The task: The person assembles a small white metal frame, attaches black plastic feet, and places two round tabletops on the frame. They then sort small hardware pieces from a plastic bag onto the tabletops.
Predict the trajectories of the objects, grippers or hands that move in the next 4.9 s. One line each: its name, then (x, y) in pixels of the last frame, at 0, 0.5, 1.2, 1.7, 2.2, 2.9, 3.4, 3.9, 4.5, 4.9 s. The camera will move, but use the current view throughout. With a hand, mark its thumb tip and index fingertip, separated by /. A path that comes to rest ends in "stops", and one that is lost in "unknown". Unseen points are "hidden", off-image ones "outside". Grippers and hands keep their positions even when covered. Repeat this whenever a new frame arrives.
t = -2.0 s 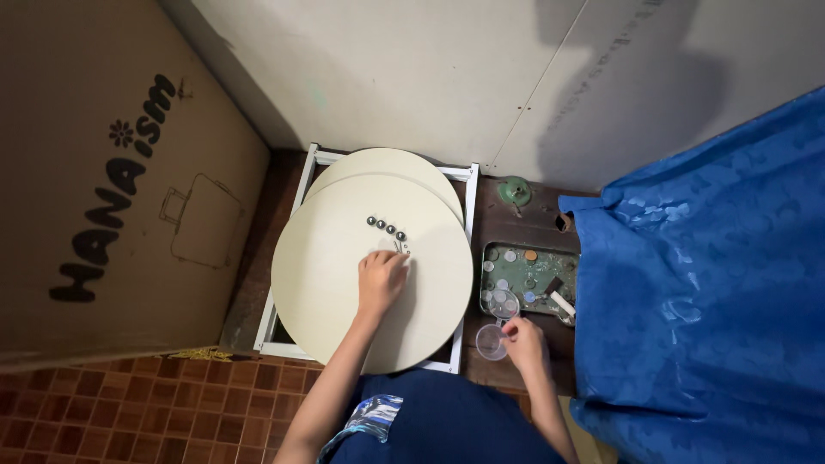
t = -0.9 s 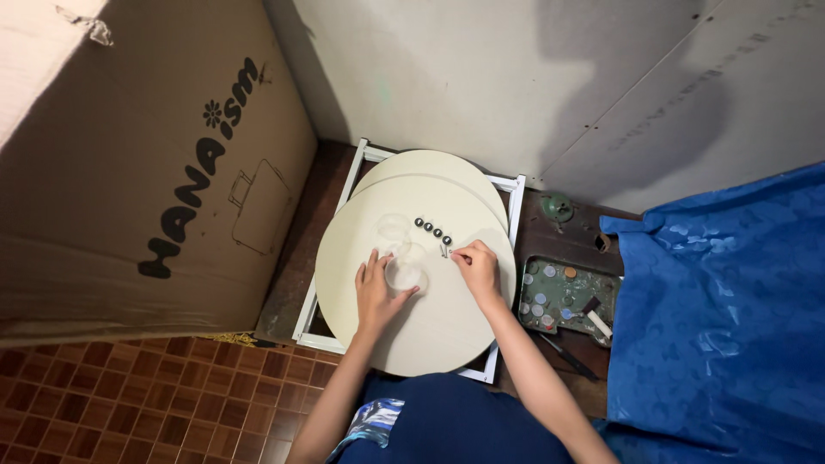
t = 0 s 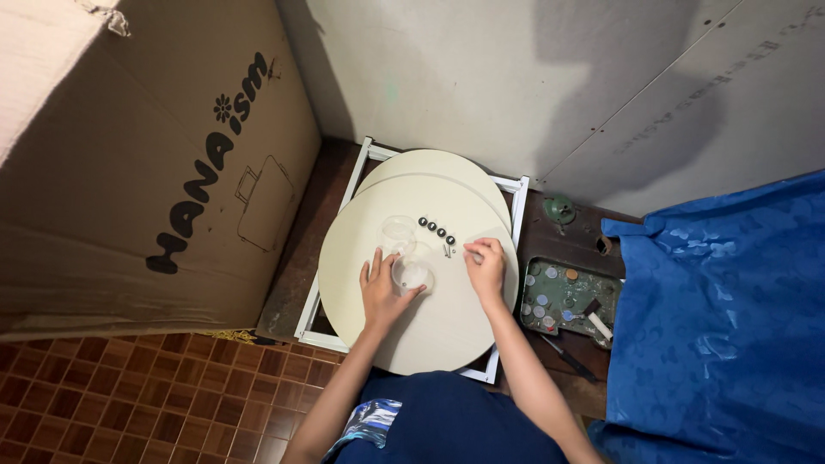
small metal screw: (449, 251) (449, 251) (449, 251) (447, 253) (446, 254) (416, 270) (413, 268) (413, 268) hidden hidden
small metal screw: (445, 250) (445, 250) (445, 250) (445, 250) (445, 250) hidden hidden (435, 250) (409, 268) hidden
tiny metal nut: (454, 251) (454, 251) (452, 253) (415, 266) (415, 274) hidden hidden hidden hidden hidden
right hand: (463, 253)/(465, 245) (454, 254)/(458, 248) (453, 255)/(454, 249) (420, 271)/(418, 264) (446, 255)/(452, 252) (420, 269)/(420, 264) (433, 247)/(435, 243) (437, 254)/(443, 253) (407, 268)/(411, 261) (432, 263)/(431, 253)

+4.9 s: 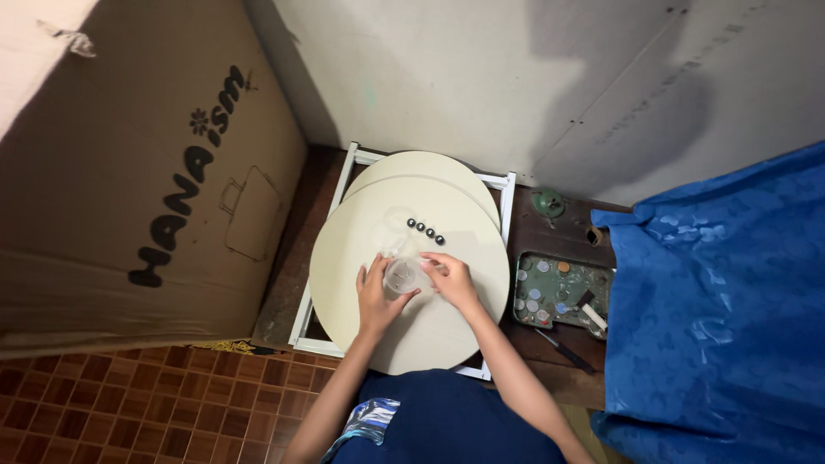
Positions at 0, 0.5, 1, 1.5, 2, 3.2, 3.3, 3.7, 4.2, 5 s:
clear plastic cup with hinged lid: (405, 273) (484, 301) (537, 353) (529, 347) (510, 319) (402, 266) stops
round black plastic foot: (440, 240) (440, 240) (440, 240) (440, 240) (440, 240) (408, 261) (405, 263) stops
round black plastic foot: (431, 233) (431, 233) (431, 233) (431, 233) (431, 233) (431, 233) (431, 233) (434, 229) (431, 240) (408, 270)
left hand: (418, 291)/(391, 260) (476, 326)/(465, 276) (496, 317)/(495, 287) (480, 324)/(477, 298) (498, 344)/(493, 298) (408, 286)/(394, 253) stops
right hand: (423, 264)/(422, 254) (512, 300)/(504, 288) (557, 353)/(551, 344) (548, 350)/(544, 341) (530, 319)/(523, 313) (410, 263)/(409, 258) (406, 262)/(404, 258) (428, 234)/(429, 226) (429, 241)/(430, 236) (419, 231)/(418, 220)

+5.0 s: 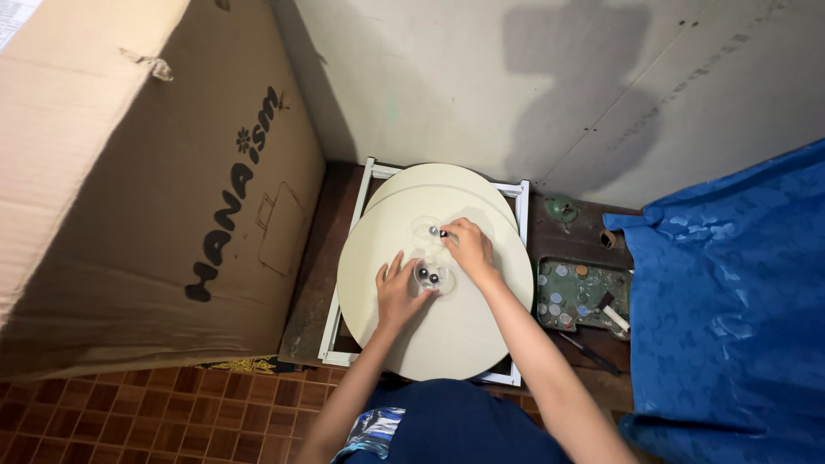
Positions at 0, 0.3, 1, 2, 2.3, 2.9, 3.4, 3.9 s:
clear plastic cup with hinged lid: (431, 275) (430, 274) (428, 272) (431, 270) (431, 274) (528, 317) (560, 354) (558, 350)
round black plastic foot: (423, 272) (423, 272) (423, 272) (423, 272) (424, 273) (515, 313) (547, 351) (543, 349)
round black plastic foot: (433, 277) (433, 277) (433, 277) (433, 277) (436, 279) (532, 324) (562, 362) (561, 359)
round black plastic foot: (443, 233) (443, 241) (429, 264) (429, 264) (433, 266) (532, 309) (562, 349) (559, 346)
round black plastic foot: (433, 231) (433, 231) (433, 231) (437, 268) (437, 272) (530, 320) (557, 359) (554, 355)
left hand: (436, 291)/(418, 261) (435, 292)/(418, 262) (433, 290)/(415, 261) (433, 289)/(418, 261) (435, 292)/(420, 262) (525, 339)/(525, 300) (545, 365)/(551, 340) (542, 356)/(535, 330)
right hand: (444, 238)/(442, 228) (443, 241)/(443, 236) (444, 234)/(441, 223) (444, 264)/(446, 251) (448, 276)/(445, 265) (549, 328)/(544, 317) (578, 363)/(573, 351) (581, 360)/(575, 349)

